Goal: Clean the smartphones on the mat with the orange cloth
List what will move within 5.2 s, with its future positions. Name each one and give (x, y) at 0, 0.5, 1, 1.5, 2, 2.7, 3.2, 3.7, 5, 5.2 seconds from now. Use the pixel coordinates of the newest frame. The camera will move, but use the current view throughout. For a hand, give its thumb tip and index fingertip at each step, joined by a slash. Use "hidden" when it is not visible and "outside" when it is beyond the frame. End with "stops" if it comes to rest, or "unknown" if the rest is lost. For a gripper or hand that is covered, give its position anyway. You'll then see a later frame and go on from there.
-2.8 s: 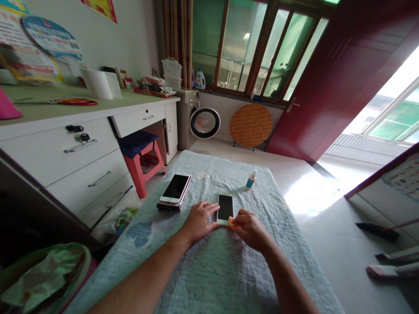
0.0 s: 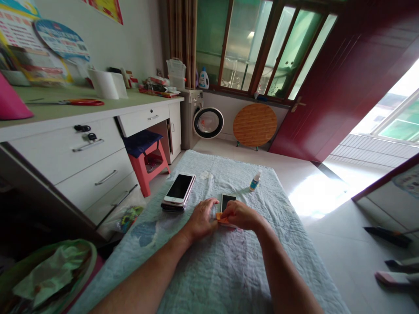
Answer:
orange cloth: (221, 217) (228, 194) (222, 207) (231, 197) (226, 191) (233, 192) (232, 192) (229, 190) (228, 217) (231, 210)
left hand: (220, 220)/(221, 205) (212, 205)/(211, 213) (211, 208)/(212, 213) (208, 209)/(211, 214) (211, 208)/(211, 212) (215, 215)/(217, 205) (230, 223)/(225, 212) stops
right hand: (223, 218)/(226, 229) (229, 197)/(226, 198) (224, 206)/(222, 212) (232, 198)/(230, 201) (228, 196)/(224, 194) (233, 193)/(231, 194) (234, 193)/(231, 194) (232, 192)/(229, 192) (231, 221)/(230, 227) (230, 213)/(230, 219)

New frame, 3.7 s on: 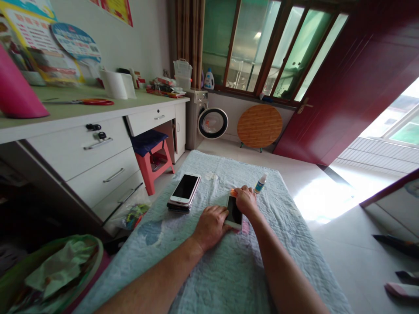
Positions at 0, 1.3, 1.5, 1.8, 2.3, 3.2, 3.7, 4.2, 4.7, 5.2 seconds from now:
orange cloth: (234, 192) (233, 219) (236, 212) (239, 198) (230, 205) (229, 218) (240, 223) (249, 222) (249, 226) (246, 223)
left hand: (238, 227)/(233, 215) (234, 224)/(231, 213) (236, 224)/(231, 214) (238, 227)/(233, 216) (236, 225)/(230, 204) (226, 225)/(231, 212) (226, 224)/(231, 212) (225, 225)/(231, 214) (228, 229)/(230, 216) (235, 228)/(228, 217)
right hand: (237, 193)/(234, 194) (236, 223)/(235, 229) (235, 215)/(235, 222) (239, 197)/(238, 203) (230, 209)/(229, 216) (229, 224)/(229, 231) (241, 223)/(241, 234) (251, 223)/(246, 223) (250, 224)/(244, 224) (248, 220)/(239, 217)

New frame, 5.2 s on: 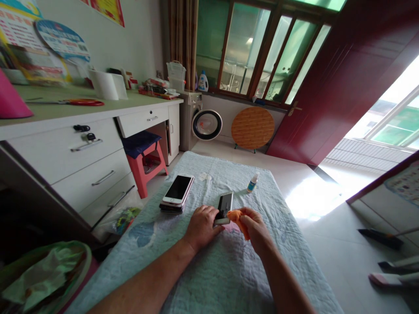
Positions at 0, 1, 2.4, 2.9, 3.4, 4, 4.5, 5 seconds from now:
orange cloth: (238, 221) (239, 215) (237, 216) (226, 214) (227, 209) (229, 200) (228, 218) (232, 198)
left hand: (228, 226)/(221, 216) (216, 215)/(216, 203) (222, 228)/(220, 217) (225, 229)/(223, 211) stops
right hand: (239, 218)/(232, 216) (240, 212)/(238, 209) (235, 211)/(233, 212) (228, 217)/(221, 218) (226, 212)/(223, 216) (229, 202)/(227, 207) (230, 220)/(227, 227) (234, 198)/(230, 197)

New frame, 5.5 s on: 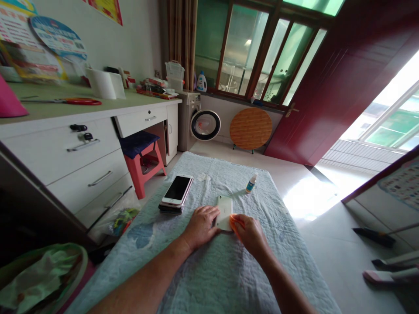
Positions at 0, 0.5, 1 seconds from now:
orange cloth: (233, 222) (230, 221) (230, 199)
right hand: (233, 219)/(230, 225) (233, 223)/(227, 225) (231, 199)/(228, 200)

